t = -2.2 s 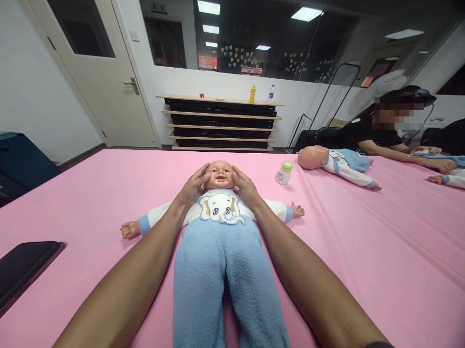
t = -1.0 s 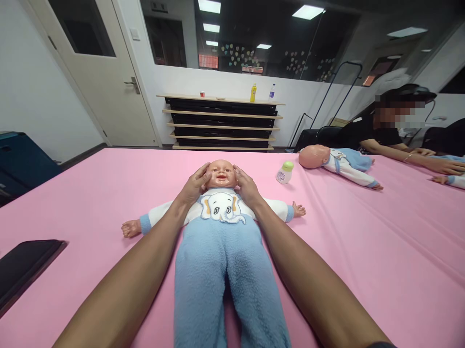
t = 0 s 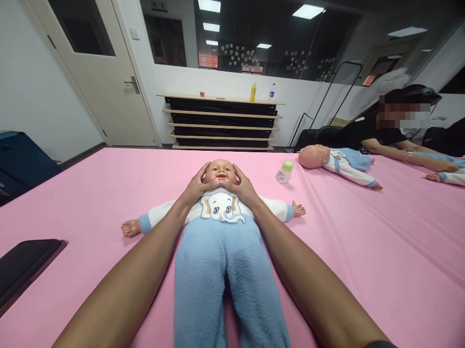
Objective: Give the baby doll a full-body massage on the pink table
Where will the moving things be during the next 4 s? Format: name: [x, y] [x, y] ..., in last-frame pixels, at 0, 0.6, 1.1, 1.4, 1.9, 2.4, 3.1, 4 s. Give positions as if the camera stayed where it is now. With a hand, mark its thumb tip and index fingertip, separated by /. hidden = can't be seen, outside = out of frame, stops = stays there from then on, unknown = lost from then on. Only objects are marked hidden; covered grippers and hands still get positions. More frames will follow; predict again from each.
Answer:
left hand: [219, 183]/[210, 162] [219, 182]/[211, 162] [212, 172]/[211, 163] [219, 182]/[211, 162] [220, 183]/[210, 162] [212, 171]/[211, 162] [213, 174]/[211, 162] [220, 183]/[209, 161]
right hand: [225, 182]/[234, 164] [224, 183]/[235, 163] [234, 171]/[234, 163] [225, 182]/[234, 164] [224, 183]/[235, 163] [235, 170]/[234, 163] [233, 172]/[235, 164] [225, 183]/[234, 164]

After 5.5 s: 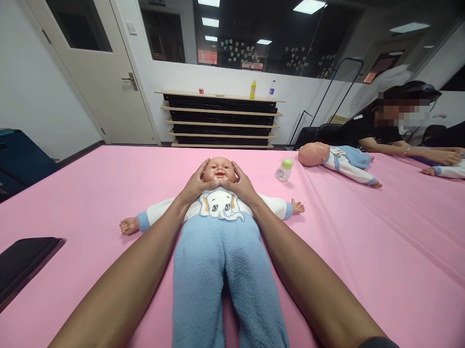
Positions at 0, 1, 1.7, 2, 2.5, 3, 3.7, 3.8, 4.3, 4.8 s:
left hand: [219, 182]/[210, 159] [219, 182]/[211, 159] [217, 181]/[211, 159] [219, 184]/[211, 159] [215, 177]/[211, 159] [212, 176]/[210, 160] [211, 174]/[211, 160] [215, 177]/[211, 159] [213, 177]/[211, 159] [216, 180]/[211, 159]
right hand: [223, 182]/[234, 161] [222, 181]/[234, 160] [231, 171]/[232, 160] [223, 183]/[233, 159] [228, 174]/[232, 161] [231, 171]/[232, 161] [232, 171]/[232, 161] [225, 178]/[232, 160] [230, 172]/[232, 161] [226, 178]/[232, 161]

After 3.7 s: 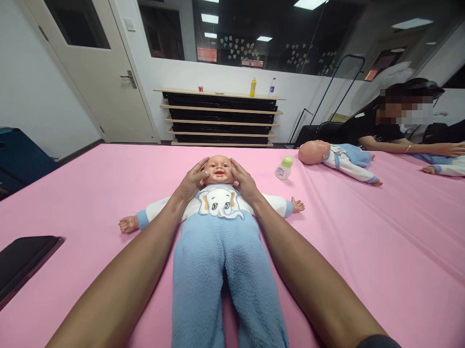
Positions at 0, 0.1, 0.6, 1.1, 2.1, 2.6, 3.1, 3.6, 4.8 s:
left hand: [211, 172]/[210, 158] [214, 175]/[210, 157] [213, 175]/[210, 157] [215, 178]/[210, 157] [217, 179]/[210, 157] [210, 171]/[209, 158] [214, 178]/[210, 158] [218, 181]/[210, 158] [218, 179]/[210, 158]
right hand: [231, 169]/[232, 159] [224, 176]/[232, 158] [230, 170]/[232, 159] [225, 177]/[231, 159] [223, 179]/[232, 158] [233, 167]/[231, 159] [226, 174]/[232, 159] [223, 179]/[232, 159] [223, 178]/[233, 158]

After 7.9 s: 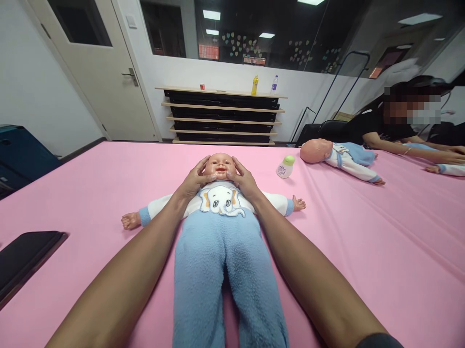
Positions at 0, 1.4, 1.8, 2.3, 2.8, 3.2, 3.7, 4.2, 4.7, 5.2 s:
left hand: [217, 177]/[212, 156] [219, 177]/[212, 156] [218, 178]/[211, 155] [216, 175]/[212, 155] [216, 176]/[212, 155] [217, 178]/[211, 155] [217, 177]/[211, 155] [216, 177]/[211, 155] [218, 181]/[211, 155] [204, 171]/[206, 162]
right hand: [228, 172]/[233, 157] [223, 177]/[234, 156] [222, 178]/[233, 156] [226, 174]/[232, 156] [227, 172]/[232, 156] [225, 175]/[233, 156] [227, 173]/[233, 156] [227, 173]/[233, 157] [225, 177]/[234, 157] [240, 168]/[235, 166]

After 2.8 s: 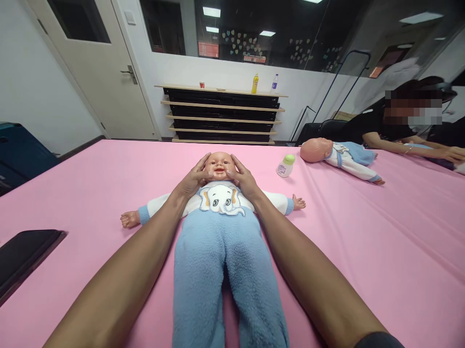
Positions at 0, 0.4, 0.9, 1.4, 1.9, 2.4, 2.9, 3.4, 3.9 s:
left hand: [216, 175]/[212, 154] [217, 176]/[211, 154] [217, 176]/[211, 154] [215, 175]/[211, 154] [218, 180]/[211, 154] [204, 170]/[206, 161] [199, 187]/[201, 177] [221, 167]/[225, 166] [279, 148]/[280, 156]
right hand: [227, 171]/[233, 154] [225, 174]/[233, 155] [227, 172]/[233, 155] [227, 172]/[233, 155] [225, 175]/[234, 155] [240, 166]/[235, 165] [247, 186]/[244, 182] [283, 168]/[280, 157] [291, 168]/[290, 148]

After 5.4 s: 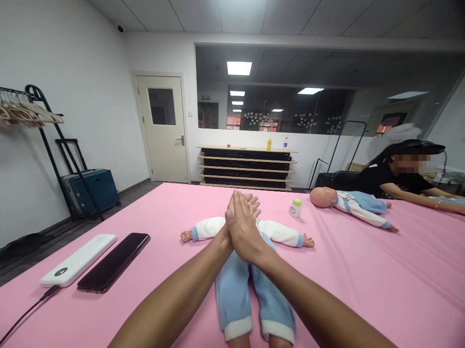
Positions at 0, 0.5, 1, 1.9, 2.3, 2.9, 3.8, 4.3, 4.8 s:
right hand: [234, 204]/[242, 187] [257, 203]/[255, 196] [238, 234]/[233, 226] [246, 224]/[257, 217] [249, 235]/[242, 221] [246, 230]/[242, 216] [248, 238]/[244, 234] [246, 239]/[246, 220] [246, 235]/[253, 230]

